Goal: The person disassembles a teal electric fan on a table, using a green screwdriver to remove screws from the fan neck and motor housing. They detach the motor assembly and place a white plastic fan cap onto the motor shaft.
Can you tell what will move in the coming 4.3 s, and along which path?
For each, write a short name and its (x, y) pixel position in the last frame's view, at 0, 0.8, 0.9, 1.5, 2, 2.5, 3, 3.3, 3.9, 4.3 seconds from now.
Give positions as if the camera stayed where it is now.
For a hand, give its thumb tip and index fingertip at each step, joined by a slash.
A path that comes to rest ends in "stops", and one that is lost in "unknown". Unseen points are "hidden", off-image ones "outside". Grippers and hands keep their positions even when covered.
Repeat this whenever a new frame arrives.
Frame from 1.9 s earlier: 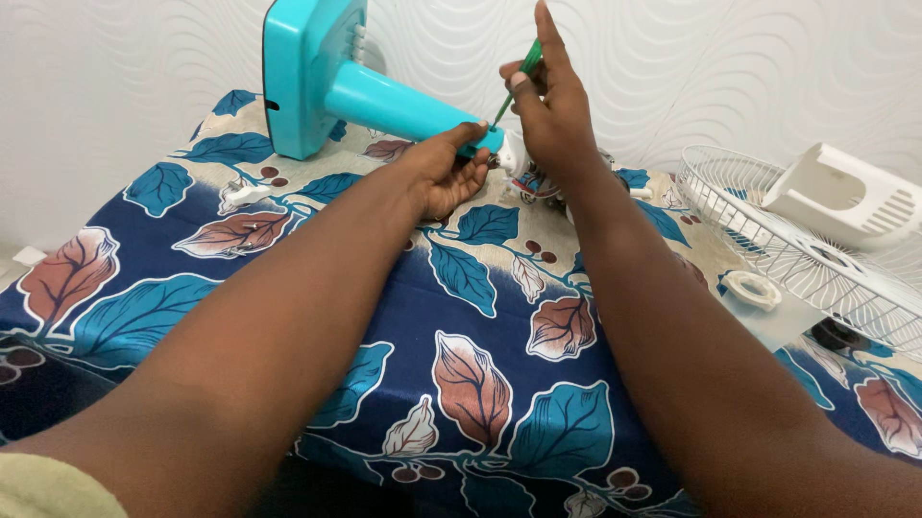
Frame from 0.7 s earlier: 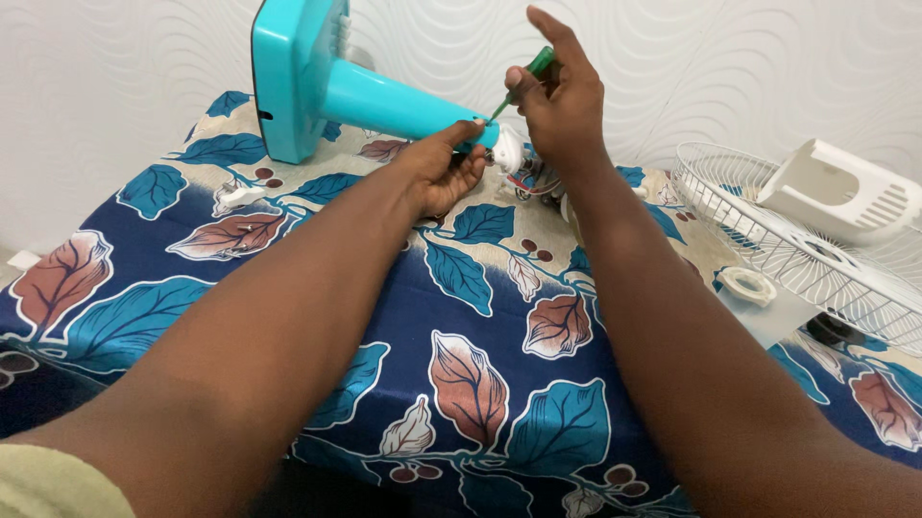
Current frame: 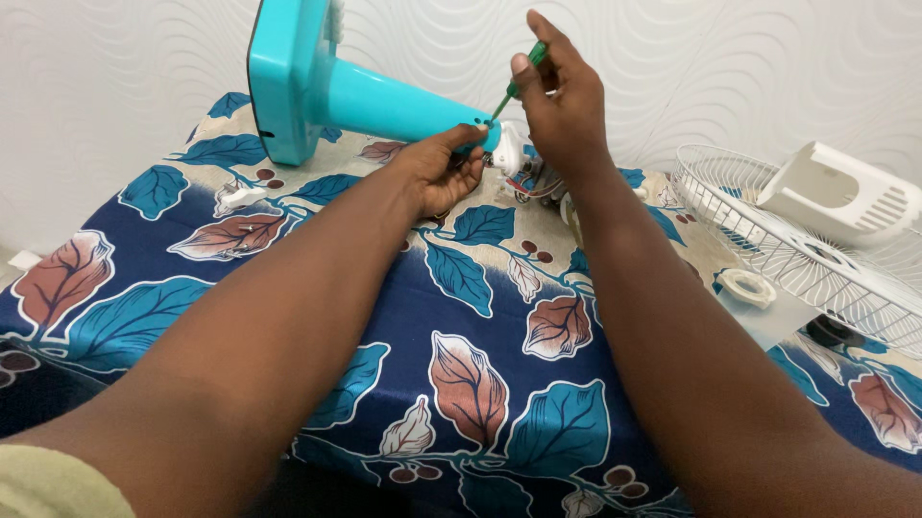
right hand: (512, 60)/(530, 10) (522, 83)/(535, 29) (516, 87)/(527, 26) (496, 81)/(527, 68) (500, 94)/(522, 44) (509, 94)/(513, 81) (497, 82)/(520, 78) (501, 81)/(521, 70) (507, 95)/(513, 42) (508, 94)/(512, 62)

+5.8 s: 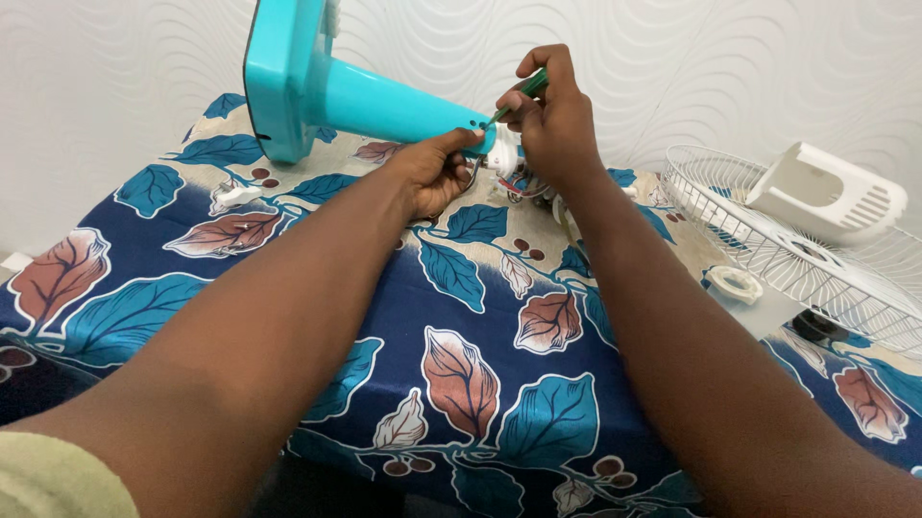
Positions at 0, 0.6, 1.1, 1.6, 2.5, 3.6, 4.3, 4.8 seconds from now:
green screwdriver: (519, 98) (528, 101) (546, 98) (462, 180) (458, 245) stops
left hand: (480, 134)/(463, 139) (469, 126)/(463, 139) (475, 180)/(461, 193) (437, 173)/(428, 182) (438, 131)/(425, 153) (458, 146)/(453, 163) (461, 139)/(454, 150) (457, 153)/(462, 158)
right hand: (511, 90)/(526, 71) (528, 87)/(545, 64) (528, 94)/(536, 69) (452, 200)/(452, 187) (447, 149)/(451, 143) (460, 167)/(467, 155) (471, 162)/(473, 151) (478, 145)/(482, 143)

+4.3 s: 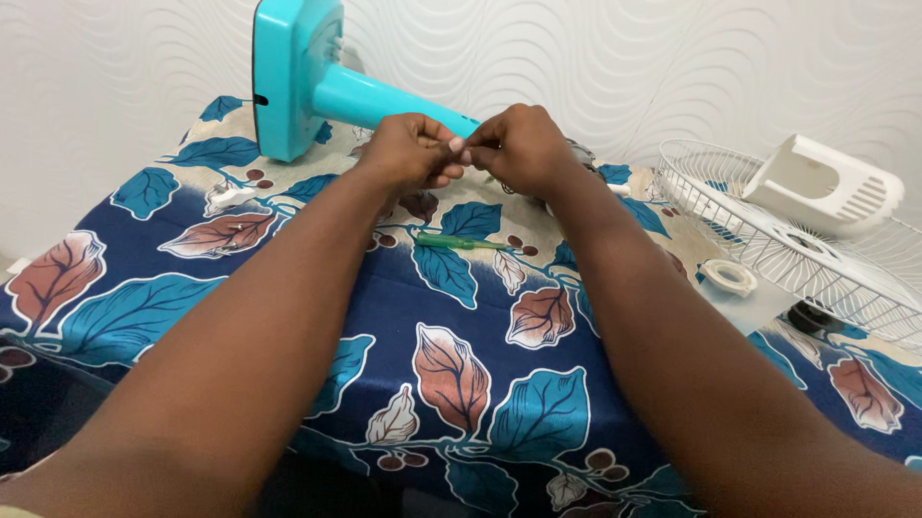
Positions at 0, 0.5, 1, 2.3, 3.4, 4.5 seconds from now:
left hand: (460, 137)/(453, 147) (456, 151)/(461, 156) (463, 151)/(468, 151) (458, 151)/(460, 153) (430, 101)/(445, 124) (432, 102)/(448, 124)
right hand: (470, 159)/(472, 149) (477, 142)/(481, 140) (474, 172)/(480, 165) (472, 158)/(474, 148) (469, 144)/(474, 144) (469, 145)/(470, 138)

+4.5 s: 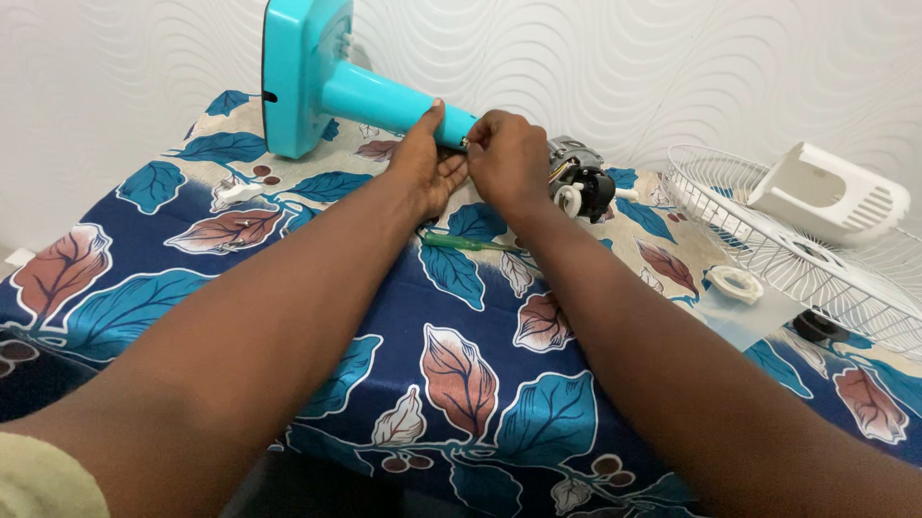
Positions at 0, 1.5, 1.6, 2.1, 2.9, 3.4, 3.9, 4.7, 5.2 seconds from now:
fan motor assembly with wires: (576, 177) (576, 177) (576, 177) (576, 177) (565, 182) (563, 186) (564, 183) (564, 187) (552, 188)
left hand: (438, 101)/(453, 124) (436, 100)/(459, 120) (437, 101)/(452, 122) (438, 101)/(453, 121) (437, 99)/(451, 123) (444, 101)/(452, 122) (448, 101)/(454, 121) (447, 105)/(452, 125) (371, 164)/(355, 156)
right hand: (474, 145)/(476, 138) (470, 153)/(477, 128) (470, 144)/(479, 128) (467, 138)/(486, 127) (546, 131)/(581, 160) (541, 146)/(555, 167) (543, 140)/(552, 160) (539, 140)/(563, 167) (539, 133)/(568, 159)

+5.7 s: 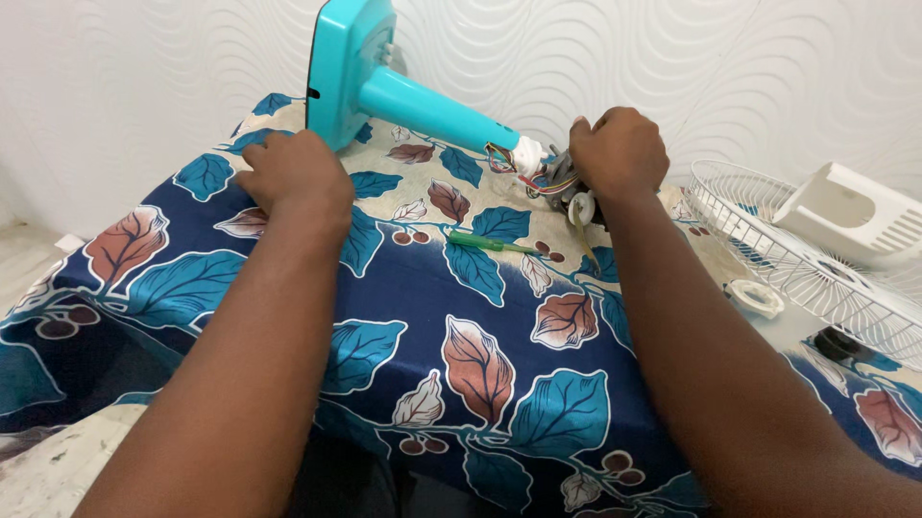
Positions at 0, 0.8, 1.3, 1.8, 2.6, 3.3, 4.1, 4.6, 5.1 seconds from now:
fan motor assembly with wires: (573, 187) (612, 175) stops
white plastic knob with bolt: hidden hidden (526, 104) (538, 106) (521, 104) (502, 110) (504, 119) (507, 116) (514, 122)
left hand: (333, 185)/(308, 162) (475, 107)/(464, 125) (447, 93)/(445, 138) (482, 107)/(475, 121) (473, 108)/(474, 115) (474, 107)/(476, 116) (474, 112)/(477, 117) (475, 115)/(480, 118) (479, 121)/(480, 124)
right hand: (579, 126)/(596, 142) (471, 151)/(479, 134) (520, 109)/(532, 100) (532, 115)/(544, 106) (518, 112)/(530, 101) (504, 120)/(509, 106) (493, 130)/(513, 108) (494, 120)/(507, 107) (503, 118)/(525, 156)

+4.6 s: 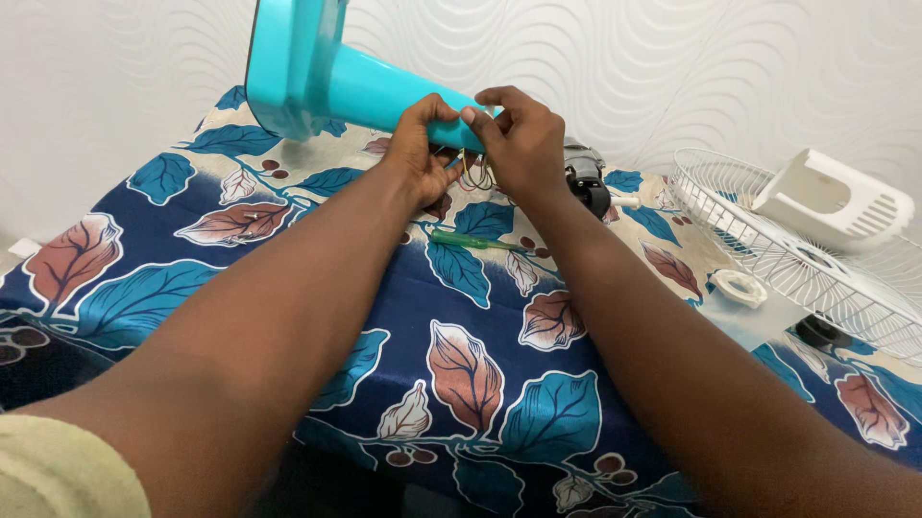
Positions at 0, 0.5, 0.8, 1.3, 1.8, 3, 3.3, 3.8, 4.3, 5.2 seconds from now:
right hand: (469, 116)/(482, 102) (478, 114)/(501, 152) (475, 134)/(481, 143) (473, 138)/(473, 124) (494, 136)/(491, 100) (487, 151)/(483, 102) (471, 126)/(506, 129) (496, 112)/(484, 146) (471, 131)/(501, 118) (477, 114)/(506, 124)

